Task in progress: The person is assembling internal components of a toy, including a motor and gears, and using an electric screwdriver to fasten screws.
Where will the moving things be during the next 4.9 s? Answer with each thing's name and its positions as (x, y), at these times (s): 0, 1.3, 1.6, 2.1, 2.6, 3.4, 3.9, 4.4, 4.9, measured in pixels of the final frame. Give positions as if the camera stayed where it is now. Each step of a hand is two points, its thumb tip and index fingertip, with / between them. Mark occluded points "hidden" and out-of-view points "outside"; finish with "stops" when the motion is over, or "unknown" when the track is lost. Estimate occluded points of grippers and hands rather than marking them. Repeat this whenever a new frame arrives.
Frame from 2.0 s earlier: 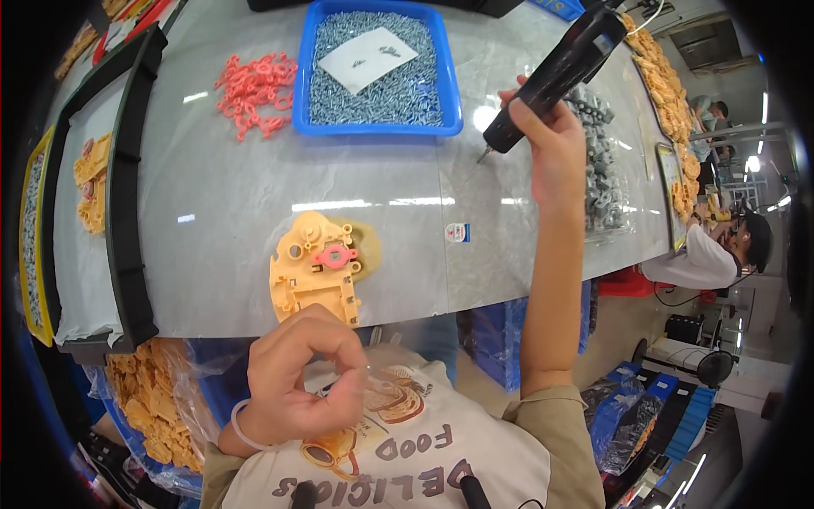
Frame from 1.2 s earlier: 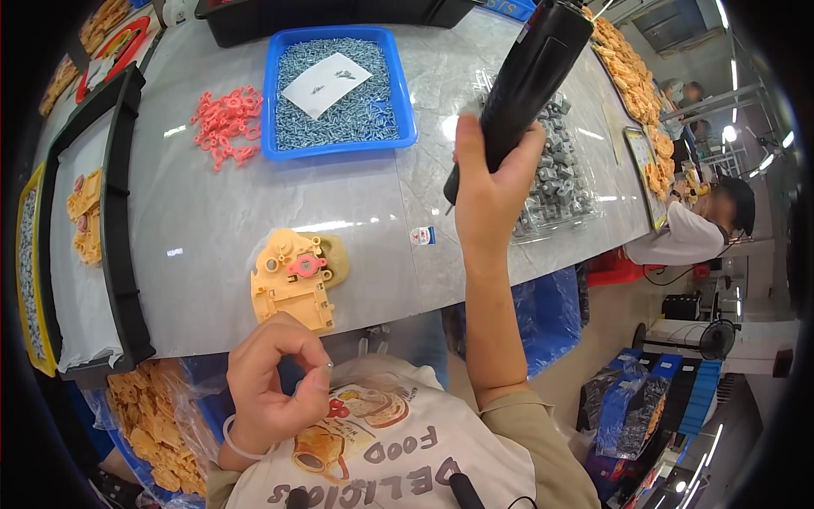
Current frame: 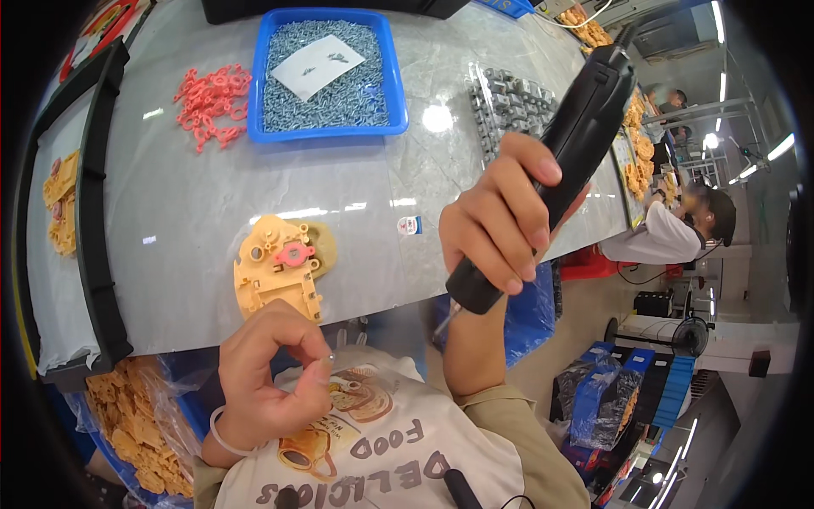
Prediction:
black electric screwdriver: (557, 172) (504, 199) (502, 198) (498, 195) (483, 204) (501, 198) (523, 167) (522, 153) (529, 129)
yellow plastic toy housing: (273, 270) (273, 270) (273, 270) (273, 270) (273, 270) (273, 270) (273, 270) (298, 271) (295, 274)
pink plastic motor bracket: (294, 255) (294, 255) (294, 255) (294, 255) (294, 255) (294, 255) (294, 255) (308, 245) (300, 252)
small silver screw: (332, 358) (360, 327) (360, 324) (359, 318) (361, 320) (361, 318) (393, 262) (393, 241) (377, 227)
left hand: (321, 366)/(312, 352) (347, 334)/(336, 325) (347, 333)/(339, 320) (344, 328)/(336, 316) (350, 336)/(339, 320) (335, 337)/(332, 308) (323, 329)/(255, 211) (324, 311)/(287, 210) (320, 311)/(277, 219)
right hand: (599, 190)/(566, 181) (620, 215)/(536, 103) (622, 230)/(543, 108) (614, 225)/(534, 111) (592, 242)/(513, 113) (606, 220)/(543, 114) (632, 199)/(535, 96) (640, 178)/(529, 84) (623, 162)/(503, 71)

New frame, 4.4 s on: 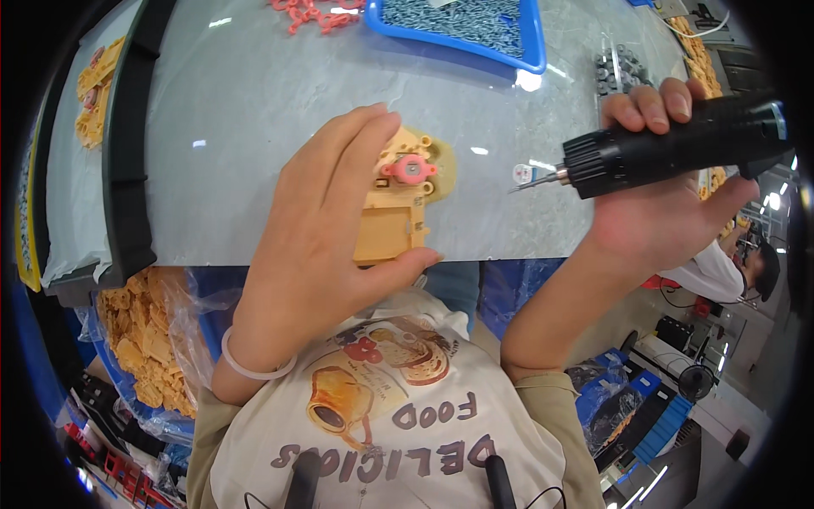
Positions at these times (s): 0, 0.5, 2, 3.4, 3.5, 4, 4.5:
black electric screwdriver: (674, 146) (681, 126) (617, 123) (623, 141) (642, 150) (650, 189) (625, 166)
pink plastic motor bracket: (411, 169) (399, 175) (418, 169) (417, 168) (417, 170) (423, 179) (425, 180)
small silver screw: (514, 191) (509, 170) (441, 165) (444, 169) (467, 170) (499, 202) (458, 189)
left hand: (407, 252)/(399, 121) (401, 251)/(380, 129) (421, 250)/(401, 123) (420, 247)/(402, 120) (419, 250)/(410, 128) (407, 266)/(415, 170) (397, 271)/(418, 168)
right hand: (761, 220)/(699, 85) (744, 196)/(669, 59) (767, 240)/(671, 49) (740, 295)/(703, 120) (747, 304)/(720, 142) (748, 283)/(725, 152) (751, 246)/(726, 137)

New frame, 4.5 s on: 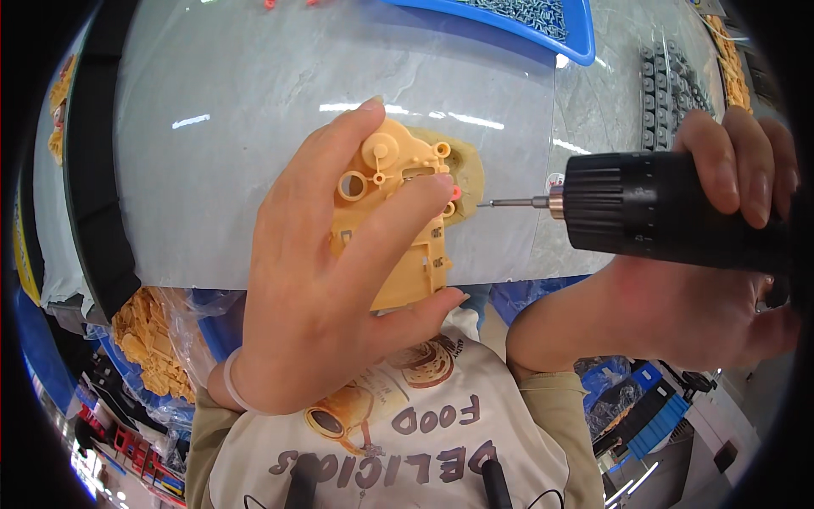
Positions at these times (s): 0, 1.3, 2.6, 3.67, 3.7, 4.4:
black electric screwdriver: (687, 210) hidden (698, 224) (696, 204) (696, 206) (695, 213)
yellow plastic toy housing: (394, 223) (386, 230) (386, 230) (386, 230) (386, 230) (414, 222)
pink plastic motor bracket: (443, 193) (423, 193) (430, 196) (433, 191) stops
small silver screw: (483, 205) hidden (539, 224) (490, 194) (490, 196) (503, 200)
left hand: (405, 291)/(435, 185) (388, 212)/(395, 168) (392, 216)/(402, 175) (422, 269)/(414, 148) (419, 265)/(417, 154) (405, 213)/(424, 169)

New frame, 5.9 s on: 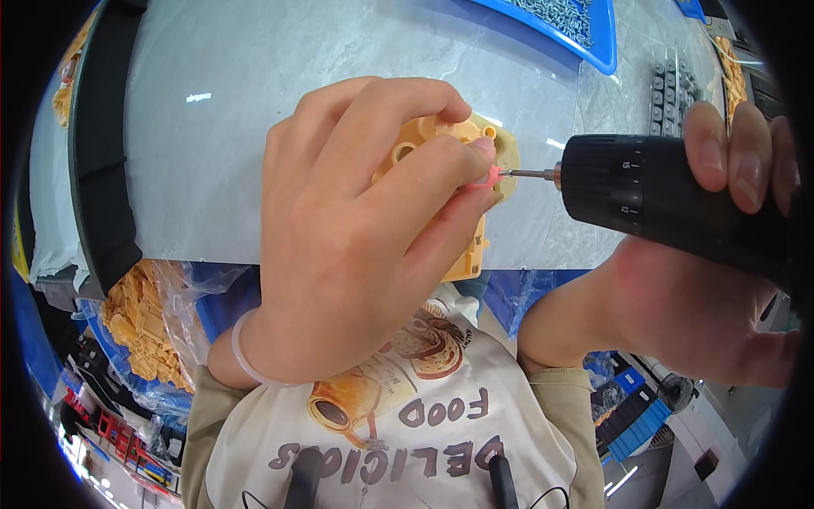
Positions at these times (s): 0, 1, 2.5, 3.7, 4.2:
black electric screwdriver: (687, 201) (713, 221) (727, 241) (759, 245) hidden
small silver screw: (505, 173) (498, 176) (500, 216) (509, 221) (526, 225)
left hand: (447, 188)/(467, 163) (466, 185)/(478, 166) (458, 264)/(513, 138) (456, 264)/(495, 122) (455, 263)/(479, 126)

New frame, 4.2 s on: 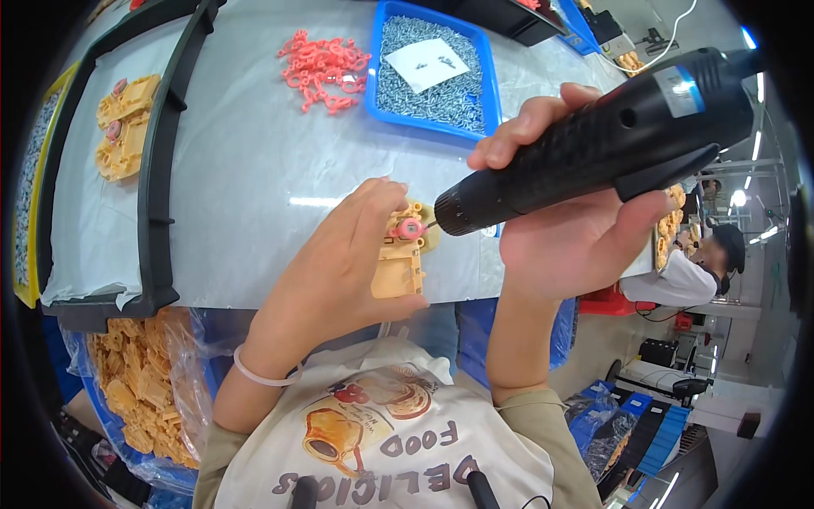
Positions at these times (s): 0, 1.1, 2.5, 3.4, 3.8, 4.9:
black electric screwdriver: (598, 143) (547, 194) (600, 226) (581, 217) (550, 206) (532, 201)
left hand: (413, 296)/(408, 199) (415, 295)/(414, 197) (412, 306)/(419, 221) (410, 315)/(417, 225) (403, 310)/(421, 218) (410, 297)/(421, 199)
right hand: (686, 219)/(567, 73) (696, 291)/(586, 99) (693, 234)/(695, 155) (678, 222)/(665, 143) (656, 210)/(626, 119) (662, 210)/(605, 110)

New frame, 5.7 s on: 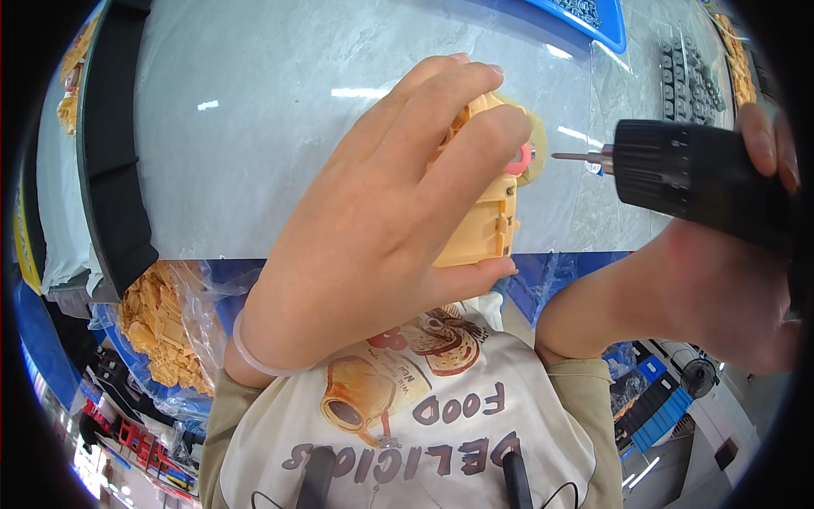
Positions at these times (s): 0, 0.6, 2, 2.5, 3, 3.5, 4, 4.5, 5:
black electric screwdriver: (710, 178) (723, 222) (726, 192) (726, 151) (727, 139) (740, 150) (749, 159) (746, 156) (747, 176)
yellow plastic toy housing: (486, 197) (485, 195) (462, 173) (472, 183) (464, 182) (414, 175) stops
pink plastic motor bracket: (518, 158) (511, 154) (490, 140) (499, 143) (491, 138) (439, 149) (439, 149) (439, 149) hidden
small silver screw: (533, 155) (530, 153) (514, 139) (512, 140) (505, 137) (465, 144) (465, 144) (465, 144) hidden
left hand: (481, 255)/(526, 146) (491, 268)/(536, 116) (505, 156)/(515, 101) (493, 153)/(494, 133) (490, 151)/(488, 131) outside outside outside (630, 113)/(618, 104)

